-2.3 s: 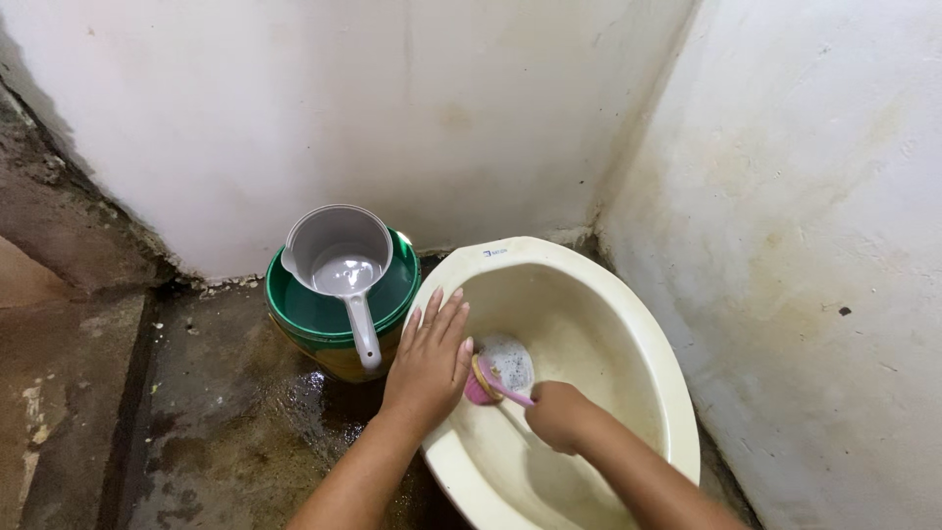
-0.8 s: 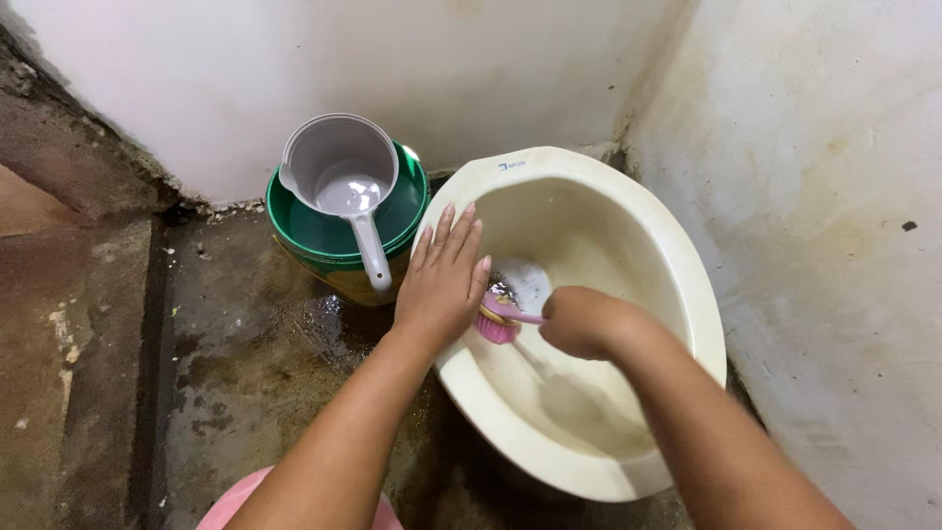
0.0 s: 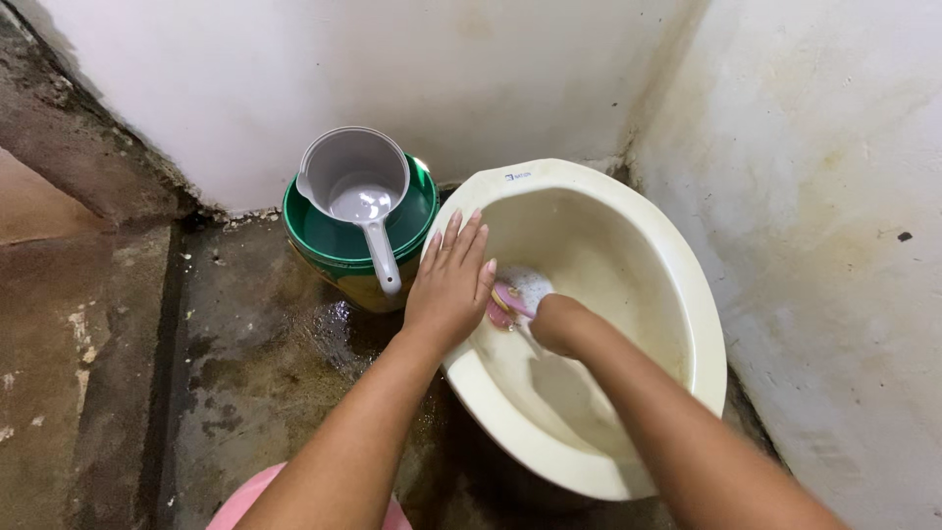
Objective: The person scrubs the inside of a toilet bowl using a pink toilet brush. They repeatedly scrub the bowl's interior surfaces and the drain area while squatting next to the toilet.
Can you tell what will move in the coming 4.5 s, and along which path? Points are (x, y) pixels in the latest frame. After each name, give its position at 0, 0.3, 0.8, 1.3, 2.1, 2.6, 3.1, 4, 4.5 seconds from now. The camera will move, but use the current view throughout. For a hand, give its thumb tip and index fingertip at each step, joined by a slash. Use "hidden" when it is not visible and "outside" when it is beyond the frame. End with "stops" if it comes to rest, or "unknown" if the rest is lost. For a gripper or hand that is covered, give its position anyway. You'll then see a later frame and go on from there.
pink toilet brush: (511, 302) (523, 315) (521, 313) (515, 306) (548, 322) (527, 307) (536, 289) (552, 291) (551, 284)
right hand: (537, 326)/(546, 329) (569, 329)/(571, 329) (576, 326)/(564, 326) (544, 331)/(547, 331) (600, 344)/(594, 343) (573, 332)/(563, 329) (600, 309)/(571, 295) (611, 324)/(592, 306) (618, 316)/(595, 301)

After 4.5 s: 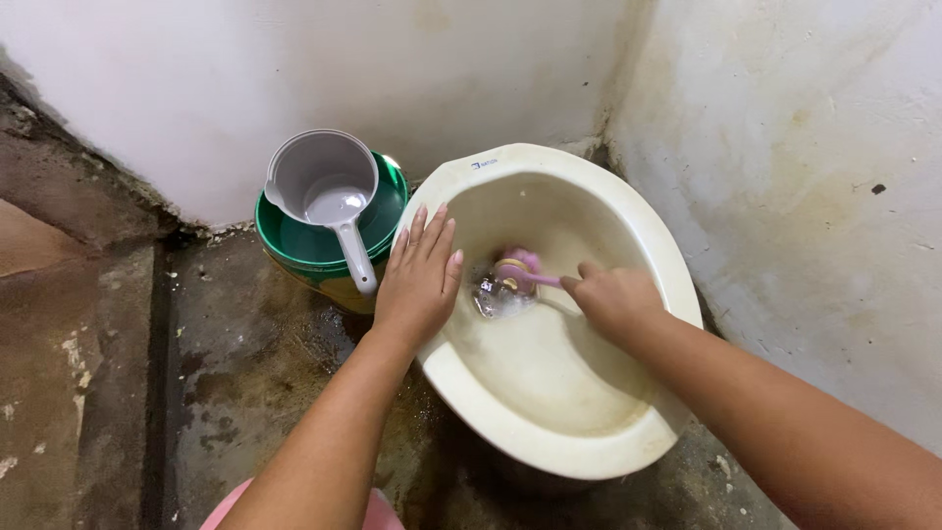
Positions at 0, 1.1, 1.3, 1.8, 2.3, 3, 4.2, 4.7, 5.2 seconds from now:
pink toilet brush: (525, 274) (499, 295) (502, 299) (498, 305) (490, 285) (491, 267) (493, 262) (493, 273) (489, 254)
right hand: (593, 300)/(571, 287) (524, 314)/(523, 314) (527, 325)/(538, 330) (540, 321)/(537, 325) (511, 294)/(508, 299) (519, 276)/(514, 282) (523, 273)/(527, 268) (512, 273)/(524, 268) (518, 257)/(538, 252)

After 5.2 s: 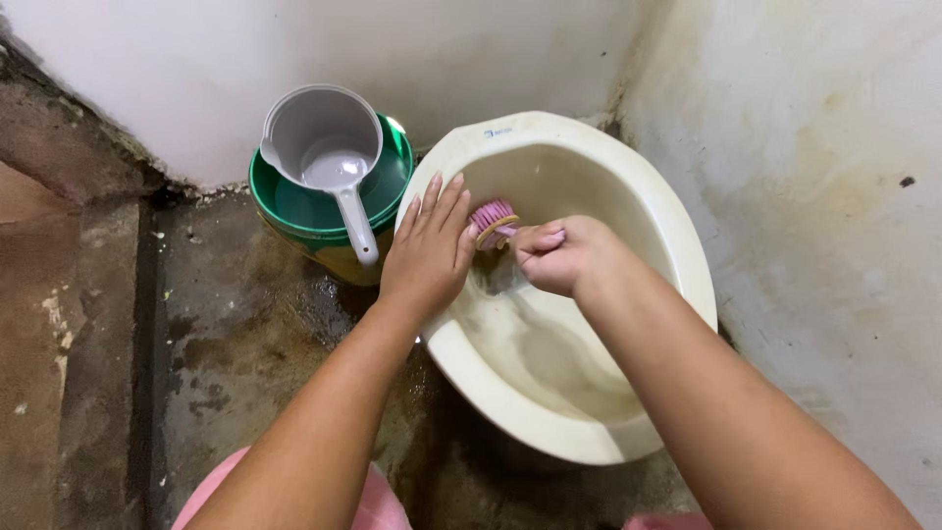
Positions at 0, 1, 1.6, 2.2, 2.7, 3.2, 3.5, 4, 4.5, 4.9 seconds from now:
pink toilet brush: (500, 227) (497, 228) (491, 243) (496, 234) (489, 246) (501, 236) (501, 241) (495, 253) (503, 262) (500, 272)
right hand: (531, 231)/(553, 227) (525, 207)/(540, 198) (512, 227)/(525, 223) (518, 218)/(524, 210) (510, 228)/(515, 222) (528, 226)/(541, 224) (523, 231)/(514, 239) (495, 250)/(501, 245) (540, 258)/(559, 271) (531, 280)/(532, 285)

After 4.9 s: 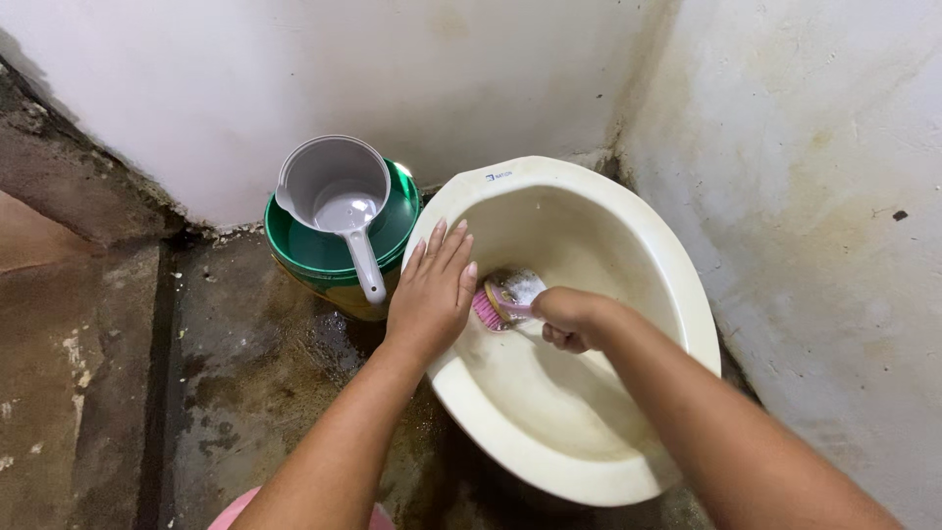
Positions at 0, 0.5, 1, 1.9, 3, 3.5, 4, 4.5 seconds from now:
pink toilet brush: (503, 306) (500, 307) (501, 313) (523, 295) (504, 305) (545, 320) (524, 311) (558, 309)
right hand: (534, 314)/(535, 318) (532, 322)/(524, 329) (547, 327)/(530, 326) (585, 335)/(570, 312) (536, 336)/(525, 326) (607, 341)/(584, 334) (563, 338)/(542, 320) (634, 341)/(595, 315)

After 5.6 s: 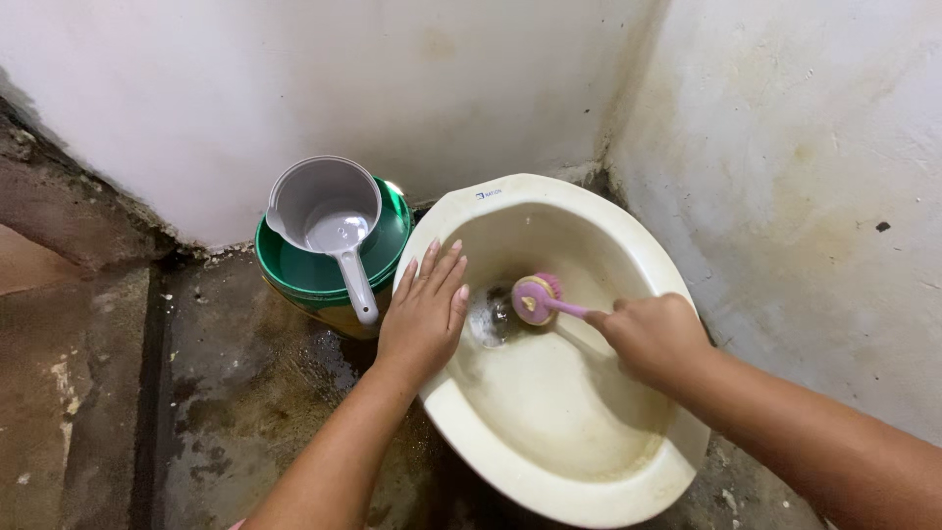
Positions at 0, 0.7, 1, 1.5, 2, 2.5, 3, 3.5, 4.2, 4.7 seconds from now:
pink toilet brush: (546, 302) (524, 308) (520, 301) (531, 301) (525, 311) (553, 315) (525, 315) (528, 319) (524, 324) (528, 343)
right hand: (630, 341)/(592, 320) (576, 322)/(547, 315) (584, 312)/(553, 301) (600, 317)/(571, 307) (572, 326)/(545, 317) (623, 328)/(593, 316) (575, 341)/(556, 328) (588, 342)/(568, 331) (569, 341)/(546, 329) (579, 354)/(567, 342)

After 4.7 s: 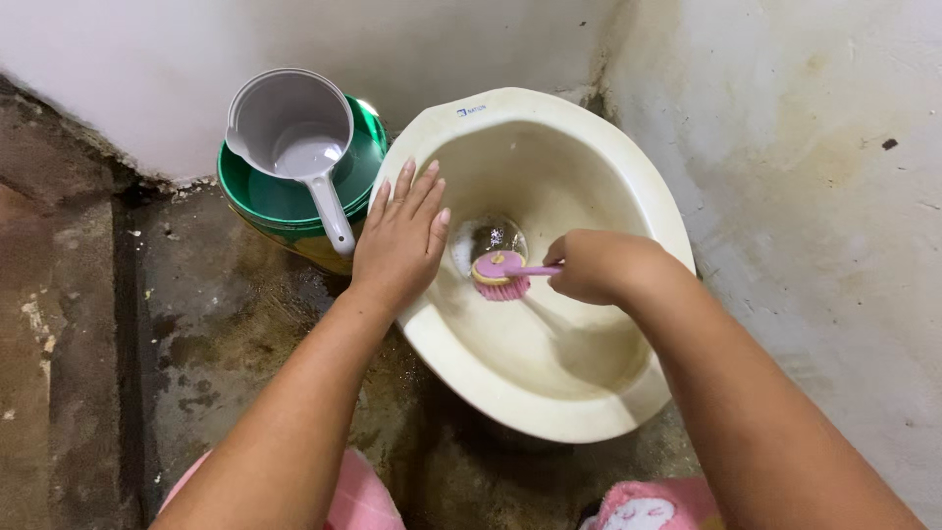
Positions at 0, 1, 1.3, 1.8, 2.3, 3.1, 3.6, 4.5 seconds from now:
pink toilet brush: (509, 271) (493, 268) (489, 265) (491, 260) (489, 270) (487, 262) stops
right hand: (560, 280)/(550, 270) (538, 290)/(531, 278) (549, 283)/(528, 267) (519, 285)/(517, 277) (543, 291)/(530, 272) (528, 287)/(522, 272) (520, 280)/(512, 272) (536, 267)/(525, 269)

